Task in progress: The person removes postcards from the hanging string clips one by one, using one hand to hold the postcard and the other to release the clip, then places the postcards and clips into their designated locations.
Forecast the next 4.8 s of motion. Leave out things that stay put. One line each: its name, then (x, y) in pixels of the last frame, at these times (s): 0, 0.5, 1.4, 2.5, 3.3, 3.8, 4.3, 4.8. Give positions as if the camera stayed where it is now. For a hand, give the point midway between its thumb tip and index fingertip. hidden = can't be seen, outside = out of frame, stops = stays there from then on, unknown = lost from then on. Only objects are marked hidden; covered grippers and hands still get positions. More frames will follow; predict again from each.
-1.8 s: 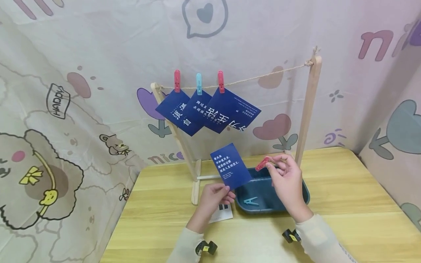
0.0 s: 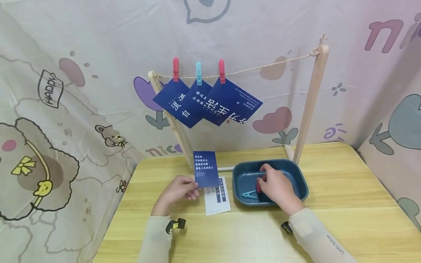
blue postcard with four short lines of text: (205, 169) (205, 179) (215, 194) stops
red clothespin: (259, 186) (259, 190) (259, 191) (261, 192) stops
left hand: (194, 188) (190, 197) (198, 212) (199, 209) stops
right hand: (257, 176) (256, 180) (256, 184) (258, 188) (260, 179) (261, 179) stops

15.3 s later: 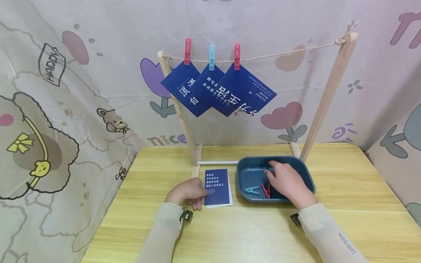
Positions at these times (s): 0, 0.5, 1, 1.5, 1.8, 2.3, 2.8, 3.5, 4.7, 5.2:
blue postcard with a row of large characters: (247, 91) (247, 91) (247, 91) (247, 91) (245, 94) (244, 94) (245, 96) (244, 100) (248, 105) (243, 125)
red clothespin: (237, 56) (237, 56) (237, 56) (237, 56) (237, 56) (237, 56) (237, 56) (237, 60) (247, 58) (265, 92)
left hand: (202, 200) (201, 187) (218, 140) (229, 119) (237, 118) (252, 119) (256, 116) (257, 119) (252, 131) (238, 152)
right hand: (265, 168) (263, 161) (271, 134) (267, 102) (260, 87) (249, 57) (234, 39) (230, 42) (249, 40) (266, 78)

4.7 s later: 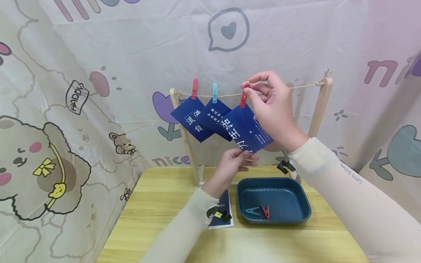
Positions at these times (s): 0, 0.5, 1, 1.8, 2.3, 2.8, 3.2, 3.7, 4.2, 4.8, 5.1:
blue postcard with a row of large characters: (246, 130) (242, 147) (237, 162) (227, 175) (223, 186) (222, 197) (221, 201) stops
red clothespin: (244, 96) (259, 121) (266, 145) (269, 167) (271, 187) (273, 200) (272, 204) stops
left hand: (250, 153) (238, 171) (230, 185) (219, 197) (214, 208) (212, 217) (211, 222) (210, 224) (206, 224) stops
right hand: (245, 84) (260, 111) (266, 136) (266, 158) (266, 175) (268, 186) (269, 196) (268, 201) stops

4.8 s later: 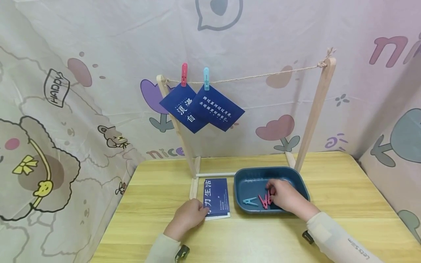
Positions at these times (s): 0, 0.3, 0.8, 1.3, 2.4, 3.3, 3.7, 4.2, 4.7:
left hand: (201, 216) (201, 216) (202, 216) (202, 216) (202, 216) (202, 216) (202, 216) (202, 208) (210, 167)
right hand: (266, 194) (266, 195) (266, 195) (266, 195) (266, 195) (266, 194) (266, 195) (267, 188) (263, 169)

